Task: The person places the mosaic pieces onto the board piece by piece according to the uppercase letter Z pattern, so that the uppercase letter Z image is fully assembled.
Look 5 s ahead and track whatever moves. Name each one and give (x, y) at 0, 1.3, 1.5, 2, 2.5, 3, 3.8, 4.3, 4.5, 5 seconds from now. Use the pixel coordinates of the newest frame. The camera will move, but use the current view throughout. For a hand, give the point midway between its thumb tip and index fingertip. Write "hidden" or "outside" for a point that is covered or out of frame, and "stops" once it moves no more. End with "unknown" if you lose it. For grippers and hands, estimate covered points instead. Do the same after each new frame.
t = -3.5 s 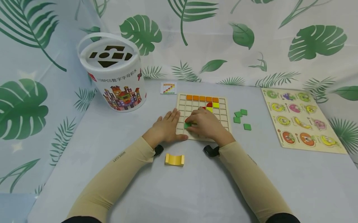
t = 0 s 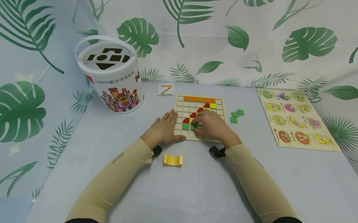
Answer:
green square tile: (234, 120) (234, 120) (234, 120) (234, 120) (234, 122) (223, 124) (201, 127) stops
right hand: (199, 127) (225, 121) (232, 120) (238, 121) (239, 124) (229, 125) (207, 128) (204, 129) (210, 125) (230, 118)

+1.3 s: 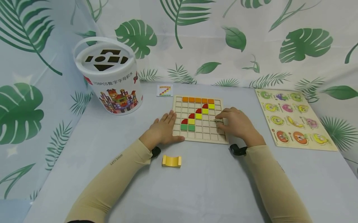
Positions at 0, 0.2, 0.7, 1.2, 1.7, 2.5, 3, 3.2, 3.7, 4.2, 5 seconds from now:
green square tile: (232, 121) (232, 121) (232, 120) (233, 122) (222, 124) (200, 128) stops
green square tile: (233, 115) (233, 115) (233, 115) (233, 115) (233, 115) (233, 115) (233, 115) (233, 115) (234, 115) (234, 115) (224, 122)
right hand: (223, 122) (230, 121) (236, 121) (238, 124) (227, 125) (205, 128) (203, 130) (208, 126) (228, 118) (238, 117) (229, 123)

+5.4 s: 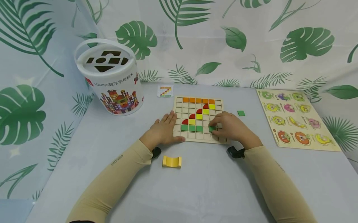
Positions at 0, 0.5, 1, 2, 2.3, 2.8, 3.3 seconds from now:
green square tile: (241, 113) (241, 113) (241, 113) (241, 114) (242, 113) (231, 119) (217, 129)
right hand: (217, 129) (211, 130) (218, 124) (244, 115) (246, 114) (237, 121) (223, 131)

